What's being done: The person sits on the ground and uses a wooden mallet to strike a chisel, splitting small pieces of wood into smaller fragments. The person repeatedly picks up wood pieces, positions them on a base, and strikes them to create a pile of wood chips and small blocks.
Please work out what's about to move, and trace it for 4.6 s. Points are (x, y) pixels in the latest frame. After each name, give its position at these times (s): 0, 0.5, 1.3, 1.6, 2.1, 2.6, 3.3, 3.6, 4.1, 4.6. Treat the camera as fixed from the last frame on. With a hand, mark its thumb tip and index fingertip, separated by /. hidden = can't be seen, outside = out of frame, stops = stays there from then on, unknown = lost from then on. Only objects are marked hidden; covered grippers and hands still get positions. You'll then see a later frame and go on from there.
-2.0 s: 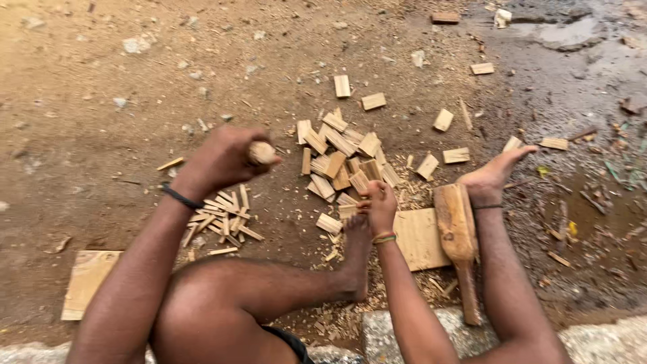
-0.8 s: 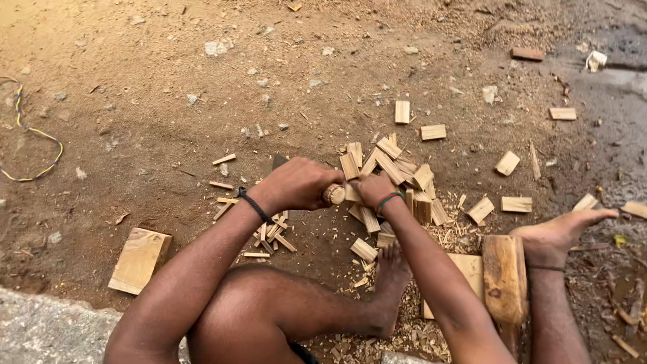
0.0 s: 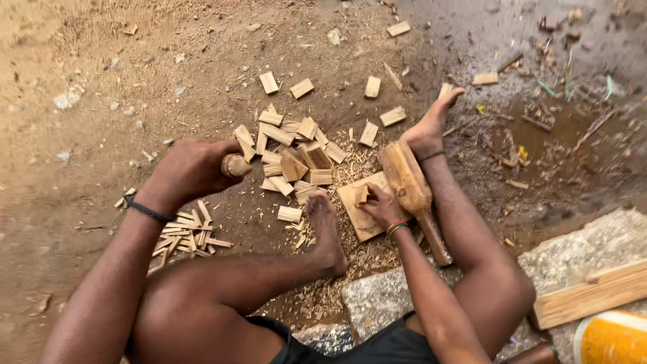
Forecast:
wooden-handled chisel: (234, 166) (271, 170) (246, 165) (253, 163) (404, 149) (385, 172) (390, 194) (382, 178) (386, 177) (388, 180)
wooden mallet: (408, 184) (408, 184) (408, 184) (408, 184) (409, 188) (403, 185) (404, 186) (406, 180) (557, 166) (626, 238)
left hand: (246, 176)/(238, 160) (279, 172)/(271, 164) (253, 173)/(246, 158) (256, 168)/(249, 156) (420, 157)/(410, 141) (406, 182)/(397, 175) (400, 205)/(396, 195) (397, 193)/(390, 184) (402, 192)/(393, 185) (402, 190)/(396, 180)
right hand: (359, 206)/(363, 186) (357, 203)/(354, 185) (357, 203)/(354, 183) (363, 201)/(370, 176) (406, 220)/(433, 205) (402, 229)/(419, 227) (403, 229)/(419, 225) (403, 225)/(411, 227) (459, 225)/(480, 214) (506, 247)/(560, 237)

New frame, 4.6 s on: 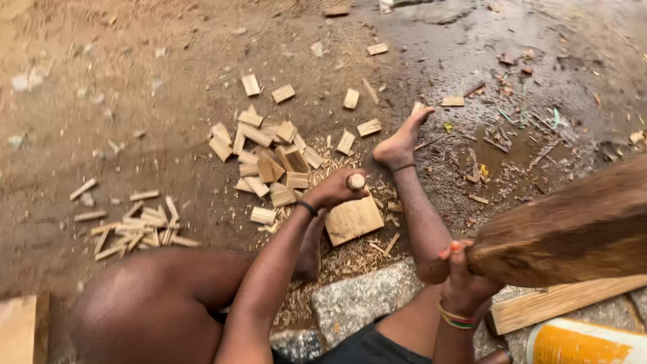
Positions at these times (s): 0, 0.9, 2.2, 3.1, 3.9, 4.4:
wooden-handled chisel: (356, 182) (357, 180) hidden hidden (345, 190) hidden
wooden mallet: (561, 233) (439, 177) (371, 190) (362, 183) (493, 181) (368, 203)
left hand: (369, 192)/(364, 183) (371, 193)/(363, 186) (363, 194)/(360, 174) (346, 198)/(346, 182) (357, 202)/(350, 194) (354, 211)/(357, 194)
right hand: (460, 242)/(507, 233) (422, 226)/(449, 213) (407, 227)/(425, 215) (394, 250)/(408, 228) (432, 237)/(442, 239) (395, 251)/(415, 225)

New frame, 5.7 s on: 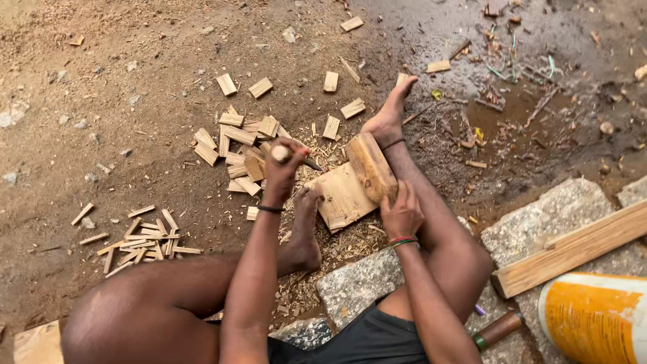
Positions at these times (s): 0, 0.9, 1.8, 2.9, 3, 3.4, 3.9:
wooden-handled chisel: (284, 155) (288, 161) (349, 175) (352, 168) (357, 169) hidden hidden
wooden mallet: (373, 172) (378, 174) (380, 176) (456, 159) (506, 142) (384, 177) (381, 183)
left hand: (306, 151)/(299, 153) (308, 157)/(300, 157) (368, 185)/(358, 177) (368, 182)/(357, 176) (368, 181)/(358, 176) (365, 179)/(366, 164) (365, 188)/(360, 181)
right hand: (385, 196)/(399, 182) (332, 187)/(330, 185) (383, 207)/(401, 197) (407, 203)/(423, 200) (426, 201)/(460, 192) (416, 224)/(440, 183) (419, 218)/(437, 198)

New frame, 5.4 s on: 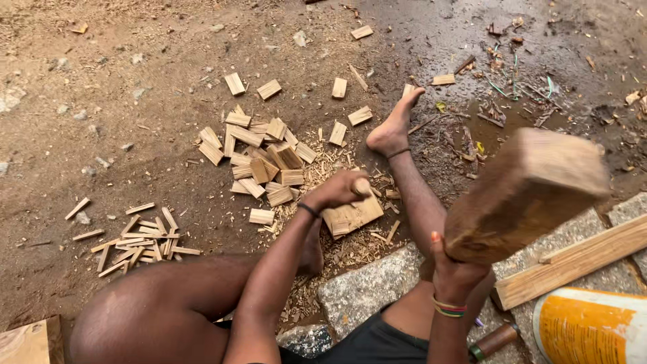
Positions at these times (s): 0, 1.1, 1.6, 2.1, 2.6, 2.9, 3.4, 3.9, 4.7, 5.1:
wooden-handled chisel: (361, 187) (346, 172) (341, 177) (338, 195) (337, 178) (353, 190) (337, 170) (339, 174) (338, 179) (337, 182)
wooden mallet: (521, 199) (418, 155) (415, 152) (381, 193) (440, 181) (424, 183) (416, 159) (385, 160) (360, 185) (394, 171)
left hand: (371, 195)/(365, 191) (360, 184)/(356, 174) (354, 189)/(346, 183) (352, 207)/(350, 193) (354, 187)/(344, 183) (362, 202)/(358, 191) (353, 183)/(344, 179) (355, 187)/(349, 174) (346, 191)/(348, 181) (353, 192)/(344, 190)
right hand: (433, 234)/(474, 227) (412, 200)/(465, 174) (413, 204)/(466, 173) (401, 233)/(429, 203) (420, 225)/(469, 202) (410, 228)/(458, 203) (413, 207)/(465, 178) (406, 203)/(439, 169) (404, 210)/(407, 176) (409, 216)/(445, 182)

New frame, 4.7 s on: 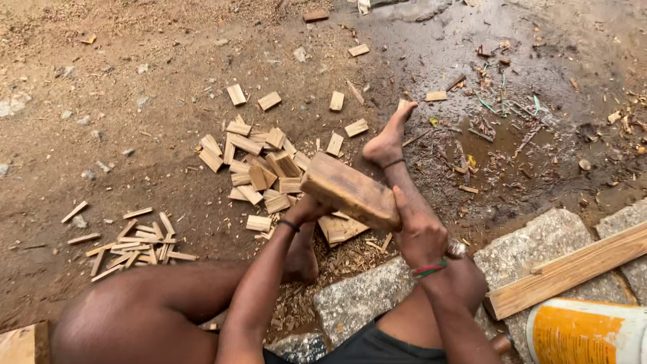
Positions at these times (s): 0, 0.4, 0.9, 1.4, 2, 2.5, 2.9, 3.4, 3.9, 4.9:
wooden mallet: (354, 194) (385, 180) (376, 187) (396, 178) (395, 164) (381, 160) (392, 153) (339, 183) (343, 178) (389, 217)
right hand: (396, 219)/(398, 185) (402, 224)/(435, 192) (393, 226)/(426, 194) (402, 218)/(443, 189) (402, 205)/(453, 175) (403, 196)/(453, 165) (408, 195)/(463, 164) (390, 200)/(388, 168) (397, 197)/(398, 165) (408, 265)/(430, 224)

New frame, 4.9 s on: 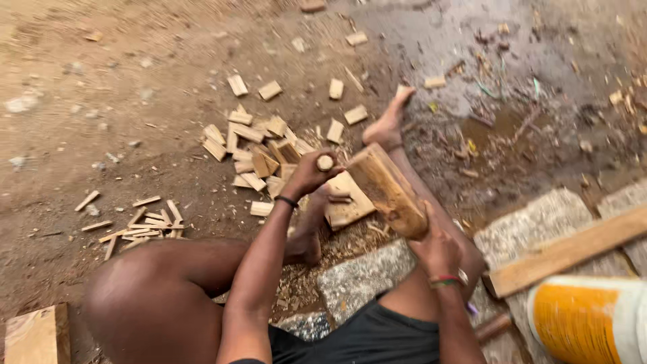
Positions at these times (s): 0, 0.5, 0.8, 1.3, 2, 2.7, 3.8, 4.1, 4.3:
wooden-handled chisel: (325, 163) (294, 139) (319, 120) (98, 116) (93, 160) (129, 141) (128, 144) (142, 154) (150, 154)
wooden mallet: (389, 192) (381, 233) (373, 244) (341, 229) stops
bunch of split wood sticks: (340, 197) (340, 197) (340, 197) (328, 189) (301, 160) (299, 173) hidden hidden hidden
left hand: (343, 167)/(335, 161) (316, 144)/(302, 140) (323, 122)/(316, 121) (157, 122)/(149, 111) (140, 157)/(135, 147) (139, 148)/(126, 138) (136, 150)/(123, 137) (152, 160)/(141, 151) (159, 159)/(146, 151)
right hand: (409, 240)/(431, 200) (409, 263)/(415, 230) (402, 265)/(406, 250) (332, 198)/(326, 180) (293, 165)/(296, 156) (290, 174)/(295, 171) (227, 176)/(234, 173) (284, 150)/(290, 138) (285, 158)/(286, 150)

